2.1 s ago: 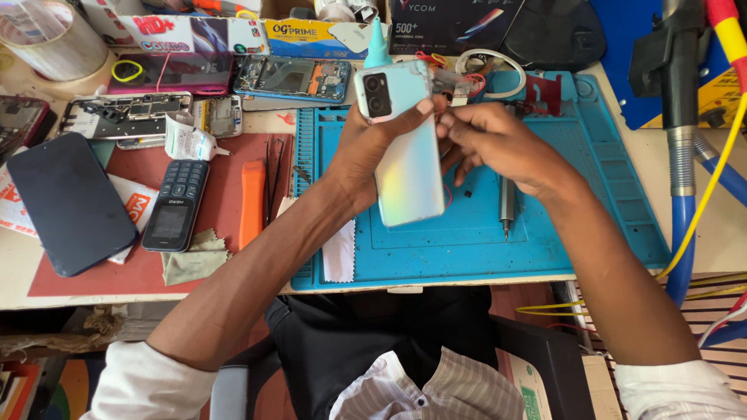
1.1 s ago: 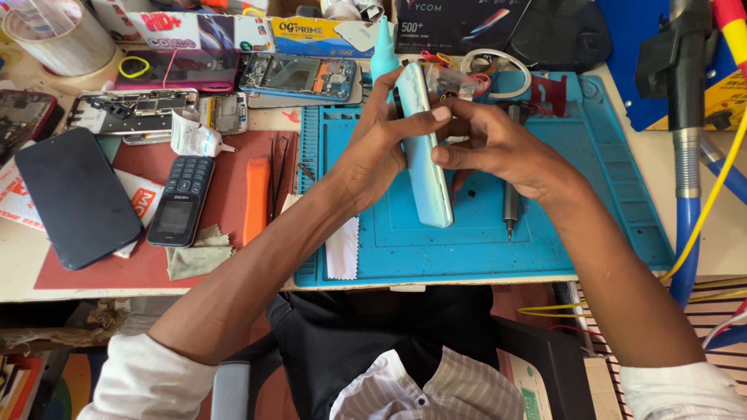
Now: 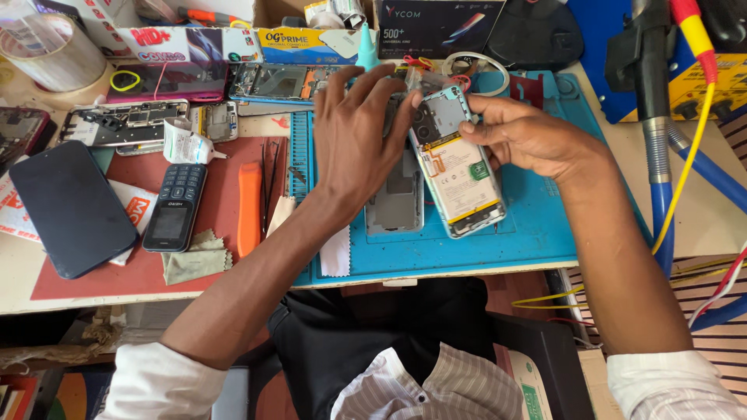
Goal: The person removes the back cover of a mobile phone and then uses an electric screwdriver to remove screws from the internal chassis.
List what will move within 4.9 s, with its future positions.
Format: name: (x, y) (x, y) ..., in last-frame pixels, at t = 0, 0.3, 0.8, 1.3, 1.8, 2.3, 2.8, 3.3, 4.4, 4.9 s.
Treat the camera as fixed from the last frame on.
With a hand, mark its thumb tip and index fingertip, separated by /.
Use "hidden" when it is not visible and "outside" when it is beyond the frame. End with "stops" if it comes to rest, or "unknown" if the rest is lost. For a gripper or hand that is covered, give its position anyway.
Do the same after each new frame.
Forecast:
light blue smartphone body: (455, 161) (444, 144) (431, 151) (439, 149) (404, 148) (397, 151) (378, 149) (386, 159) stops
gray electric screwdriver: (491, 191) (491, 191) (491, 191) (491, 191) (491, 191) (491, 191) (491, 191) (484, 117) (468, 86) (466, 85)
left hand: (415, 99)/(397, 88) (420, 106)/(395, 72) (437, 133)/(434, 137) (448, 134)/(453, 134) (404, 132)/(415, 126) (353, 88)/(421, 106) (338, 86)/(406, 100) (384, 114)/(427, 139) (404, 142)/(414, 128) (402, 144)/(405, 126)
right hand: (463, 126)/(439, 113) (455, 117)/(432, 101) (465, 91)/(463, 65) (464, 88)/(476, 68) (480, 79)/(474, 61) (434, 93)/(430, 104) (474, 87)/(491, 86) (486, 110)/(471, 103) (476, 87)/(461, 73) (458, 98)/(453, 66)

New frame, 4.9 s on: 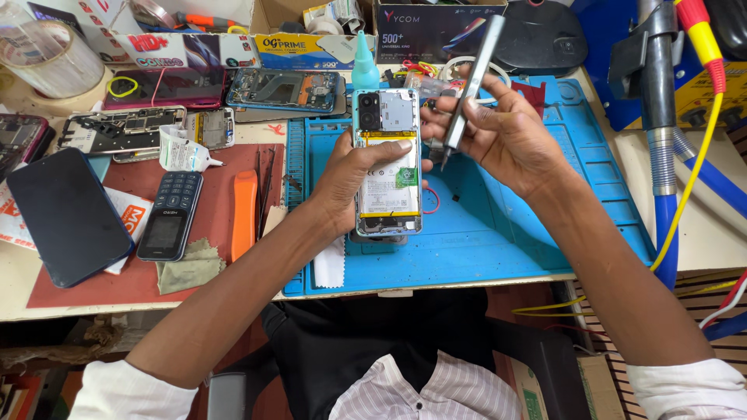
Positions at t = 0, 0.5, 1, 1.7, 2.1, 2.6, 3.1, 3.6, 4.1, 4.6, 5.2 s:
light blue smartphone body: (388, 162) (390, 174) (392, 174) (395, 178) (395, 178) (394, 178) (393, 174) (392, 173) (387, 169) stops
gray electric screwdriver: (473, 89) (504, 77) (514, 71) (530, 67) (533, 66) (524, 69) (517, 72) (510, 73) (505, 76) stops
left hand: (406, 147)/(410, 128) (409, 151)/(412, 122) (409, 150)/(414, 126) (415, 156)/(419, 128) (415, 154)/(419, 126) (415, 154)/(418, 129) (410, 156)/(417, 131) (409, 151)/(416, 132) (394, 125)/(413, 121) stops
right hand: (464, 100)/(460, 67) (480, 85)/(493, 67) (483, 84)/(497, 63) (491, 75)/(512, 62) (492, 77)/(513, 60) (488, 78)/(507, 62) (482, 85)/(501, 68) (476, 90)/(493, 69) stops

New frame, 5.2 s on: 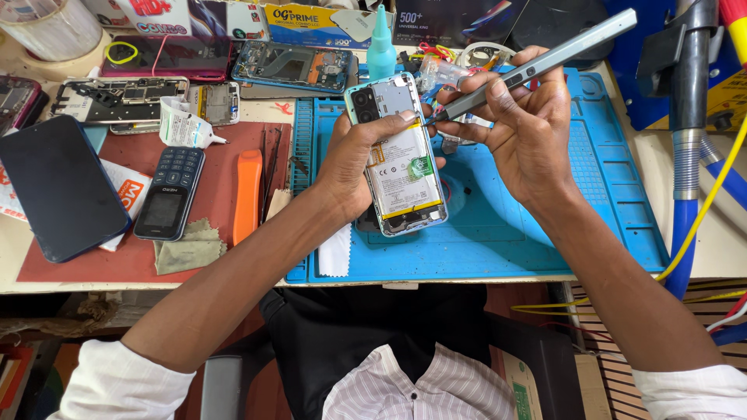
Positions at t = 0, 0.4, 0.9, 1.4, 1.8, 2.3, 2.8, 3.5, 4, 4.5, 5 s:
light blue smartphone body: (397, 154) (393, 151) (390, 147) (388, 146) (383, 143) (378, 137) (376, 139) stops
gray electric screwdriver: (532, 65) (531, 66) (526, 70) (523, 70) (521, 71) (515, 76) (512, 74) (508, 74) (505, 76) (503, 78) (497, 81)
left hand: (409, 117)/(420, 110) (402, 113)/(412, 96) (399, 110)/(411, 98) (398, 108)/(407, 92) (392, 102)/(400, 89) (383, 96)/(396, 86) (380, 95)/(393, 87) (382, 98)/(390, 88) stops
right hand: (496, 82)/(515, 59) (495, 84)/(513, 61) (493, 86)/(508, 62) (489, 88)/(503, 64) (488, 89)/(500, 66) (482, 92)/(495, 65) (478, 98)/(495, 67) (476, 101)/(490, 70) (473, 101)/(489, 72) (471, 100)/(486, 73) (466, 107)/(479, 77)

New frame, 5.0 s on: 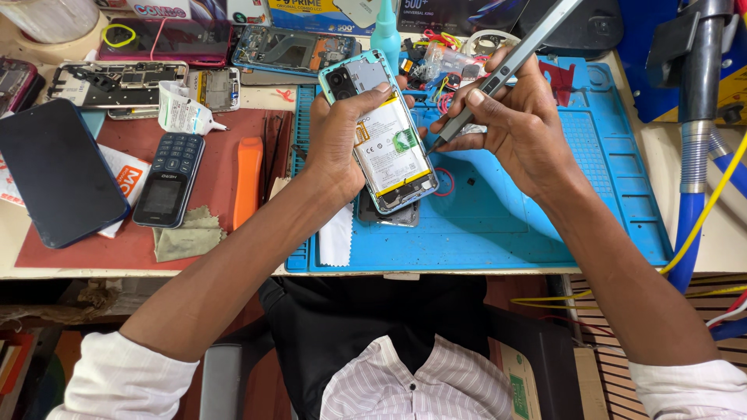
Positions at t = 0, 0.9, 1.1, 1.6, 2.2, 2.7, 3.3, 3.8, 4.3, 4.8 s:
light blue smartphone body: (379, 132) (380, 134) (380, 133) (381, 134) (379, 130) (377, 122) (383, 123) (379, 119) (404, 101) (430, 212)
gray electric screwdriver: (505, 68) (503, 68) (504, 68) (504, 67) (500, 71) (522, 60) (441, 109) (441, 103) (498, 62) (470, 102)
left hand: (389, 90)/(398, 78) (391, 91)/(400, 83) (391, 91)/(400, 81) (392, 89)/(405, 82) (388, 86)/(395, 73) (381, 76)/(394, 68) (386, 85)/(383, 80) (384, 83)/(389, 74) (274, 40)/(392, 33) (466, 196)/(493, 164)
right hand: (472, 94)/(486, 63) (471, 98)/(487, 70) (471, 98)/(486, 71) (471, 98)/(484, 71) (470, 100)/(477, 78) (514, 63)/(505, 33) (431, 150)/(430, 138) (435, 154)/(429, 143) (487, 124)/(472, 110) (477, 151)/(461, 129)

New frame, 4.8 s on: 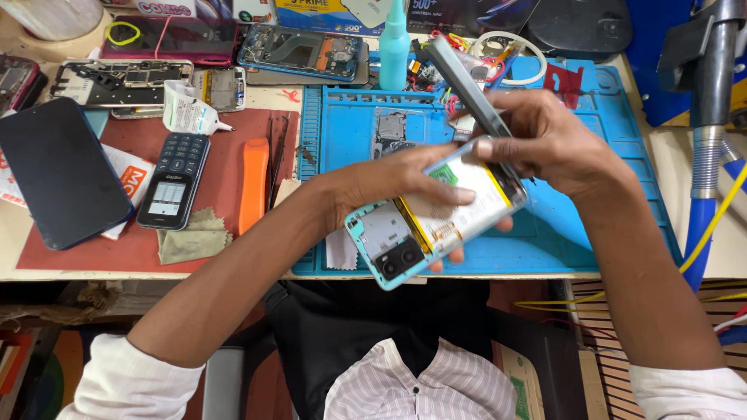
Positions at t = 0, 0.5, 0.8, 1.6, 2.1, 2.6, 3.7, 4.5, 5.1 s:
light blue smartphone body: (434, 213) (412, 198) (406, 201) (413, 200) (411, 203) (409, 204) (407, 206) (412, 197) (410, 200)
gray electric screwdriver: (474, 103) (529, 61) (553, 49) (545, 57) (542, 58) (536, 62) (528, 65) (535, 59) (536, 63)
left hand: (472, 198)/(498, 166) (446, 166)/(478, 137) (445, 169)/(474, 142) (456, 151)/(471, 126) (455, 152)/(465, 133) (452, 154)/(460, 139) (454, 156)/(468, 139) (456, 153)/(470, 134) (454, 158)/(465, 132)
right hand: (481, 153)/(464, 130) (530, 61)/(512, 39) (543, 53)/(545, 37) (517, 72)/(524, 50) (509, 75)/(516, 55) (507, 76)/(514, 56) (504, 80)/(509, 62) (524, 68)/(523, 46) (528, 67)/(530, 49)

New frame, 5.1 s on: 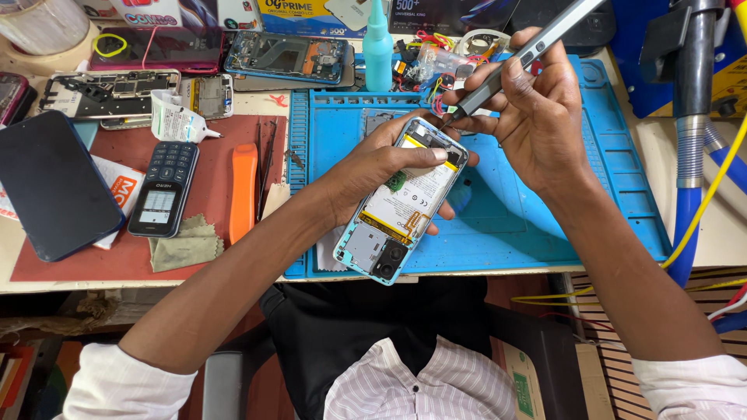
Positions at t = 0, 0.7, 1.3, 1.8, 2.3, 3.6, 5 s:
light blue smartphone body: (400, 199) (401, 197) (399, 189) (399, 184) (397, 175) (398, 172) (394, 168)
gray electric screwdriver: (523, 58) (526, 57) (530, 58) (532, 57) (541, 51) (544, 52) (532, 57)
left hand: (443, 157)/(454, 130) (391, 81)/(455, 112) (435, 139)/(443, 113) (429, 135)/(436, 104) (417, 112)/(434, 97) (415, 112)/(429, 101) (409, 105)/(425, 112)

